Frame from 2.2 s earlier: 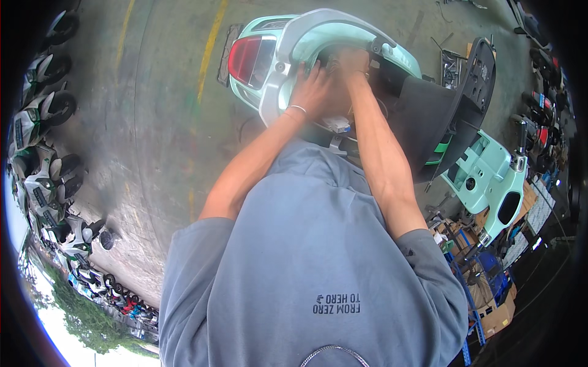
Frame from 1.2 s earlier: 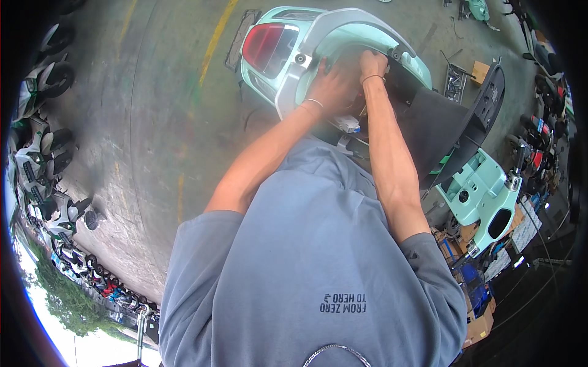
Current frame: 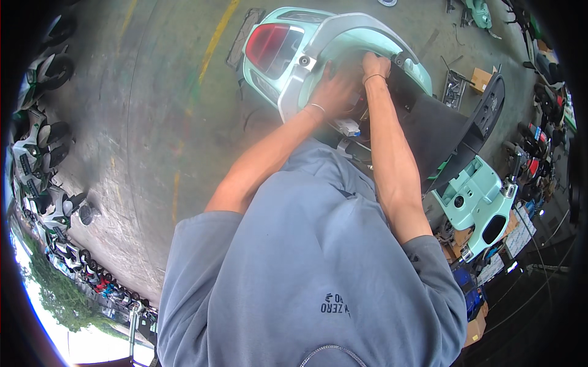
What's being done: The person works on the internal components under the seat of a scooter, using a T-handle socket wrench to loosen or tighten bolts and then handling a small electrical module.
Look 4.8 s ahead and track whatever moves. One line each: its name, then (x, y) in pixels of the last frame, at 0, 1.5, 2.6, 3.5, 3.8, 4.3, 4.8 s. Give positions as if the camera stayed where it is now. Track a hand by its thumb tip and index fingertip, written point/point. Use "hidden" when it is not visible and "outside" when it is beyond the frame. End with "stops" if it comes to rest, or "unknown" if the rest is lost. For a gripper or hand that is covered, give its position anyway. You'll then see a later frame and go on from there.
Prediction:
T-handle socket wrench: (429, 188) (429, 188) (429, 188) (429, 188) (429, 188) (437, 181) (437, 176)
left hand: (342, 101)/(356, 78) (335, 101)/(348, 76) stops
right hand: (369, 53)/(372, 54) (355, 53)/(359, 58) (350, 52)/(355, 54) (351, 52)/(356, 55) (363, 64)/(368, 59) (434, 182)/(436, 180) (431, 178)/(434, 180)

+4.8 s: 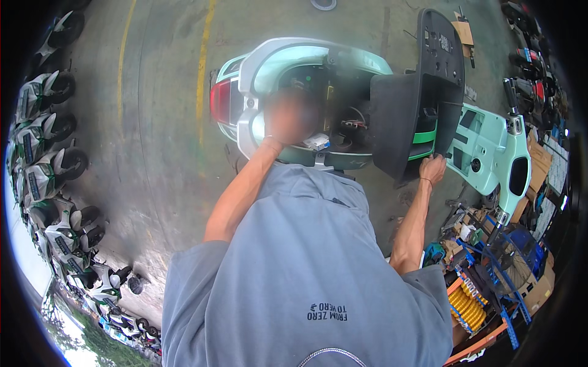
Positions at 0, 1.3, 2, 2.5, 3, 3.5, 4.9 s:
T-handle socket wrench: (434, 151) (505, 144) (347, 69) (331, 71) (318, 70) (321, 67) (311, 66)
right hand: (432, 156)/(436, 156) (517, 146)/(516, 115) (354, 61)/(357, 52) (336, 62)/(337, 56) (317, 64)/(322, 54) (309, 68)/(313, 53) (310, 59)/(315, 51)

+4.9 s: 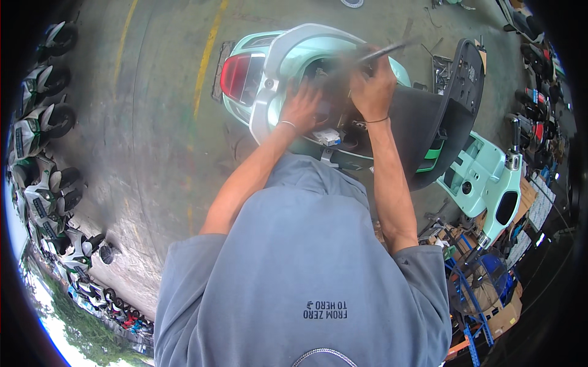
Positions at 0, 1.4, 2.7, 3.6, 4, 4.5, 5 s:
T-handle socket wrench: (360, 64) (364, 68) (342, 54) (489, 80) (448, 187) (425, 159) (425, 159)
left hand: (314, 116)/(321, 87) (312, 116)/(319, 87) (322, 10)/outside (220, 72)/(231, 63) (195, 110)/(197, 107) (250, 113)/(242, 102) (270, 124)/(264, 110)
right hand: (352, 55)/(359, 48) (349, 55)/(371, 33) (358, 38)/(365, 43) (503, 118)/(495, 119) (456, 216)/(439, 215) (426, 172)/(423, 171) (427, 176)/(427, 179)

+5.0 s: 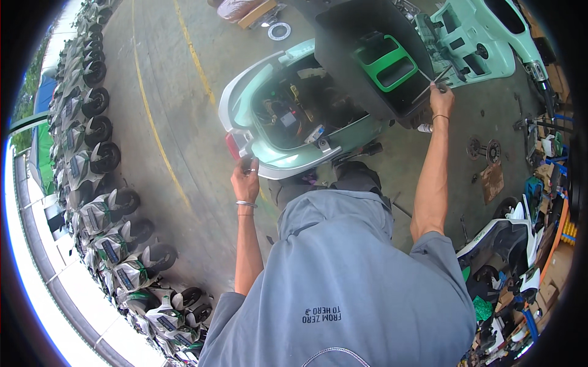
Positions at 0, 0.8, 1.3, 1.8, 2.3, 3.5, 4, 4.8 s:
left hand: (256, 160)/(250, 156) (325, 143)/(309, 136) (312, 147)/(305, 145) (313, 151)/(303, 145) (311, 147)/(306, 142) (327, 140)/(314, 134) (332, 142)/(311, 138) (328, 141)/(315, 140)
right hand: (434, 82)/(440, 85) (332, 131)/(334, 127) (326, 134)/(325, 125) (328, 128)/(329, 128) (330, 132)/(328, 134) (323, 126)/(320, 128) (329, 126)/(324, 117) (331, 134)/(329, 121)

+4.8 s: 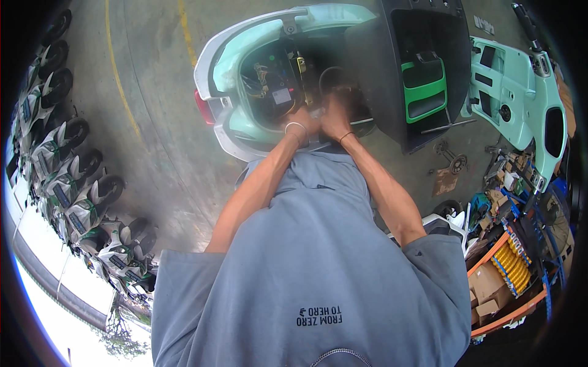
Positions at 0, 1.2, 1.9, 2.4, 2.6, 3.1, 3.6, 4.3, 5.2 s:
small white electrical module: (317, 113) (309, 116) (308, 117) (310, 118) (310, 118) (308, 118) (310, 116) (312, 116) (301, 117)
left hand: (319, 122)/(302, 111) (290, 119)/(288, 108) (283, 116)/(283, 106) (293, 116)/(291, 104) (292, 121)/(291, 106) (263, 120)/(256, 110) (291, 121)/(294, 116) (297, 123)/(297, 120) (314, 129)/(285, 114)

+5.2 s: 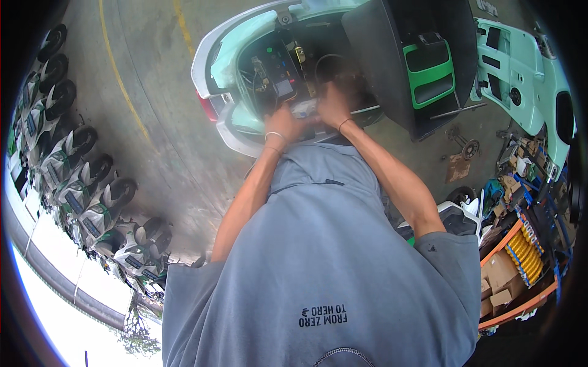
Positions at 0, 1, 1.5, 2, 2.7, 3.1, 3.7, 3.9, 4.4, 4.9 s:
small white electrical module: (304, 108) (298, 107) (299, 109) (295, 111) (292, 113) (294, 110) (294, 111) (295, 111) (296, 111) (301, 111)
left hand: (318, 120)/(287, 105) (311, 106)/(288, 108) (306, 115)/(285, 116) (301, 117)/(283, 119) (303, 117)/(282, 111) (304, 115)/(286, 112) (306, 115)/(281, 110) (306, 116)/(282, 110) (307, 116)/(285, 109) (304, 116)/(290, 108)
right hand: (320, 104)/(324, 87) (312, 104)/(313, 94) (315, 105)/(320, 92) (308, 105)/(317, 90) (307, 107)/(316, 93) (310, 104)/(318, 91) stops

